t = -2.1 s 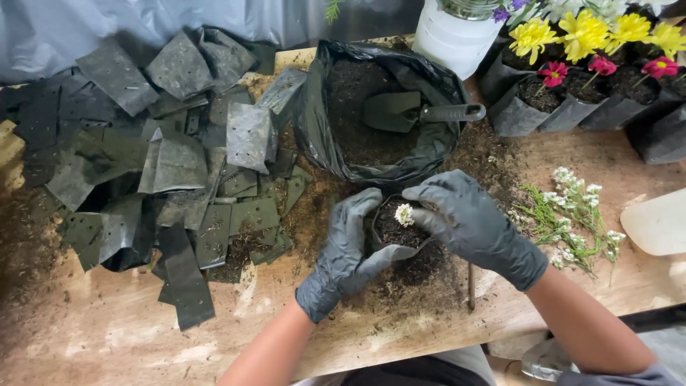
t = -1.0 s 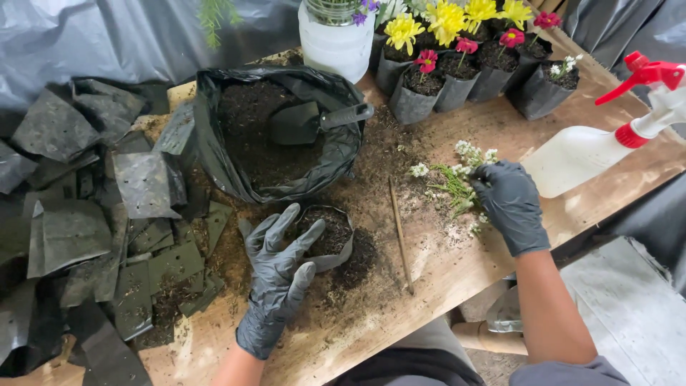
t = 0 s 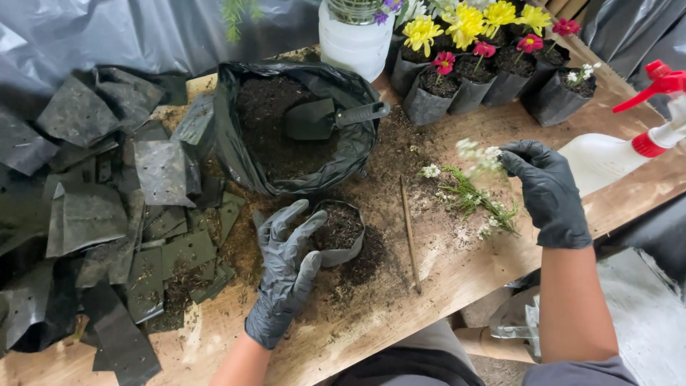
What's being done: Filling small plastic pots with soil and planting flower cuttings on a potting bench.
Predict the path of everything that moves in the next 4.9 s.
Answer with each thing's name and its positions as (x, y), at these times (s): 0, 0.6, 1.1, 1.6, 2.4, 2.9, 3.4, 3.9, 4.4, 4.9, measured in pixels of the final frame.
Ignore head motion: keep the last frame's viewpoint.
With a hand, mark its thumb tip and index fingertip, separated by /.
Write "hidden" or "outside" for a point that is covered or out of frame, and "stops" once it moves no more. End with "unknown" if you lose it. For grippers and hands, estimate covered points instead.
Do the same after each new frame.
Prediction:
small black soil-filled plastic pot: (336, 232) (339, 230) (338, 230) (339, 230) (335, 231) (328, 238) stops
single white daisy cutting: hidden hidden hidden hidden (434, 199) (343, 205) (335, 216) (334, 221) (331, 223) (340, 222)
left hand: (314, 254)/(321, 217) (314, 248)/(320, 215) (311, 248)/(317, 213) (310, 247)/(317, 215) (314, 248)/(315, 210) (306, 245)/(307, 209) (321, 265)/(338, 248) (319, 264)/(335, 243) (318, 260)/(331, 238) (311, 261)/(327, 234)
right hand: (504, 156)/(504, 150) (508, 163)/(506, 147) (513, 208)/(515, 208) (513, 206)/(508, 202) (430, 210)/(428, 203) (344, 212)/(347, 196) (340, 218)/(344, 205) (335, 224)/(340, 209) (335, 224)/(341, 210) (346, 226)/(350, 212)

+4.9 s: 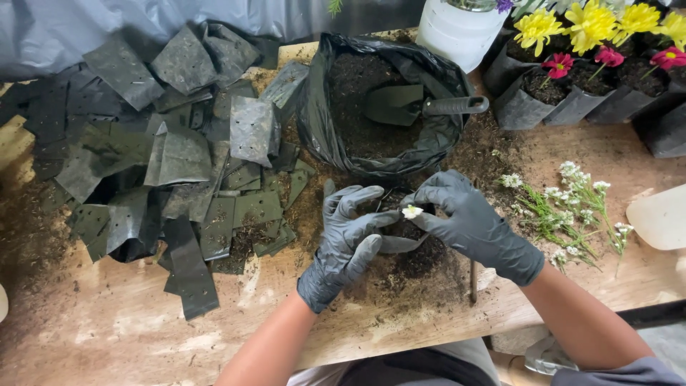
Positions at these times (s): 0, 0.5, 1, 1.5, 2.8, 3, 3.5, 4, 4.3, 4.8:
left hand: (382, 244)/(400, 220) (380, 247)/(399, 219) (379, 245)/(402, 235) (382, 242)/(405, 237) (384, 240)/(396, 199) (382, 240)/(395, 205) (390, 248)/(408, 230) (389, 251)/(408, 227) (385, 251)/(404, 224) (380, 247)/(399, 218)
right hand: (415, 218)/(420, 205) (409, 217)/(414, 201) (426, 219)/(432, 205) (430, 223)/(429, 214) (431, 219)/(433, 200) (426, 223)/(423, 194) (449, 238)/(445, 212) (428, 242)/(440, 223) (428, 245)/(437, 228) (426, 253)/(438, 235)

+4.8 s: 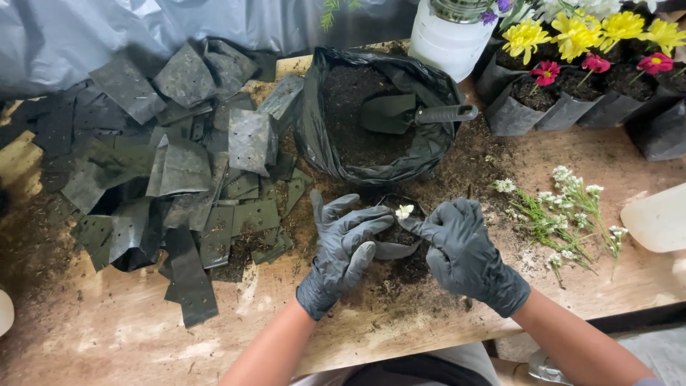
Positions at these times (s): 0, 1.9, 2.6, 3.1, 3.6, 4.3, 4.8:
white spray bottle with red trigger: (657, 219) hidden (529, 294) (507, 283) (538, 270) (522, 257) (513, 249)
left hand: (373, 252)/(392, 223) (398, 263)/(374, 193) (401, 257)/(380, 191) (401, 258)/(382, 191) (400, 257)/(381, 191) stops

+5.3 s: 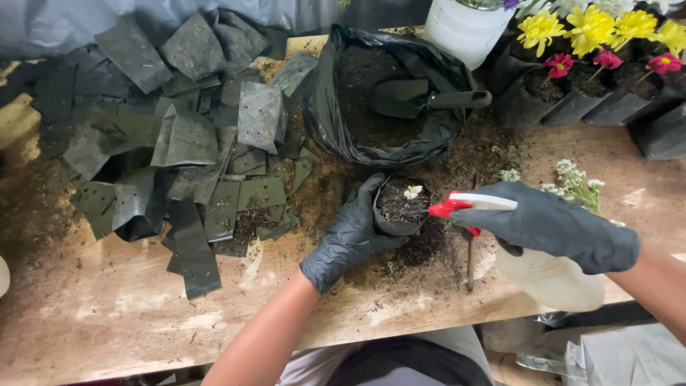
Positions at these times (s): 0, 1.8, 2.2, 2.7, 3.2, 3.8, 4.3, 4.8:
small black soil-filled plastic pot: (402, 206) (411, 206) (419, 205) (414, 209) (430, 211) (644, 140) (653, 135) (655, 128)
single white daisy cutting: (413, 192) (413, 192) (413, 192) (413, 192) (424, 202) (678, 126) (678, 120) (685, 110)
white spray bottle with red trigger: (543, 266) hidden outside outside stops
left hand: (406, 242)/(380, 174) (406, 244)/(385, 179) (401, 244)/(381, 187) (397, 250)/(390, 198) (414, 248)/(393, 186) (414, 239)/(405, 193) (409, 237)/(400, 190) (408, 237)/(399, 190)

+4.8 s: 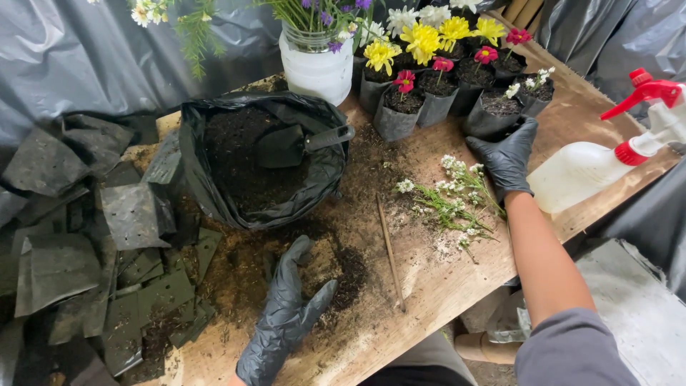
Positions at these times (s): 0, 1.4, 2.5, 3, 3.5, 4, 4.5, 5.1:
single white daisy cutting: (512, 91) (514, 87) (503, 102) (503, 102) hidden hidden hidden hidden
dark hand trowel: (303, 145) (303, 145) (294, 147) (276, 192) (285, 170) (293, 150) (301, 132) (284, 132)
large black plastic bag of soil: (265, 159) (265, 159) (265, 159) (265, 159) (265, 159) (265, 159) (264, 155) (278, 154)
left hand: (330, 283)/(305, 241) (329, 283)/(306, 242) (320, 276)/(309, 245) (306, 274)/(297, 246) (305, 274)/(296, 248) (271, 266)/(245, 243) (238, 188)/(190, 174) (179, 108)/(197, 124)
right hand: (468, 135)/(512, 115) (487, 124)/(530, 102) (290, 151)/(293, 136) (268, 195)/(274, 184) (270, 146)/(282, 148) (309, 148)/(314, 160) (312, 130)/(316, 124) (294, 110)/(302, 103)

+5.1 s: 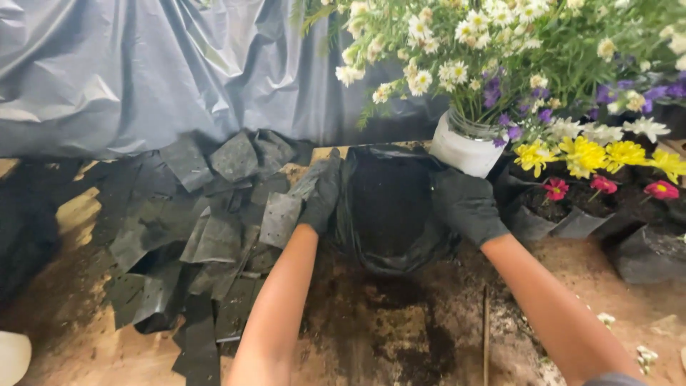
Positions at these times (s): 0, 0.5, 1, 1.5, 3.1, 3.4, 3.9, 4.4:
dark hand trowel: (412, 195) (398, 190) (452, 215) (419, 218) hidden hidden hidden hidden
large black plastic bag of soil: (394, 209) (397, 215) (407, 222) (394, 216) (396, 222) stops
left hand: (339, 150)/(342, 164) (340, 149)/(349, 161) (331, 204)/(329, 183) (337, 225)/(326, 228) (367, 272)/(354, 269) (369, 278)/(354, 272) (376, 282)/(350, 272) (378, 284)/(348, 269)
right hand: (430, 180)/(438, 176) (401, 191)/(412, 178) (453, 217)/(468, 218) (426, 240)/(440, 228) (436, 234)/(458, 248) (420, 258)/(437, 258) (455, 245)/(479, 238) (450, 220)/(483, 222)

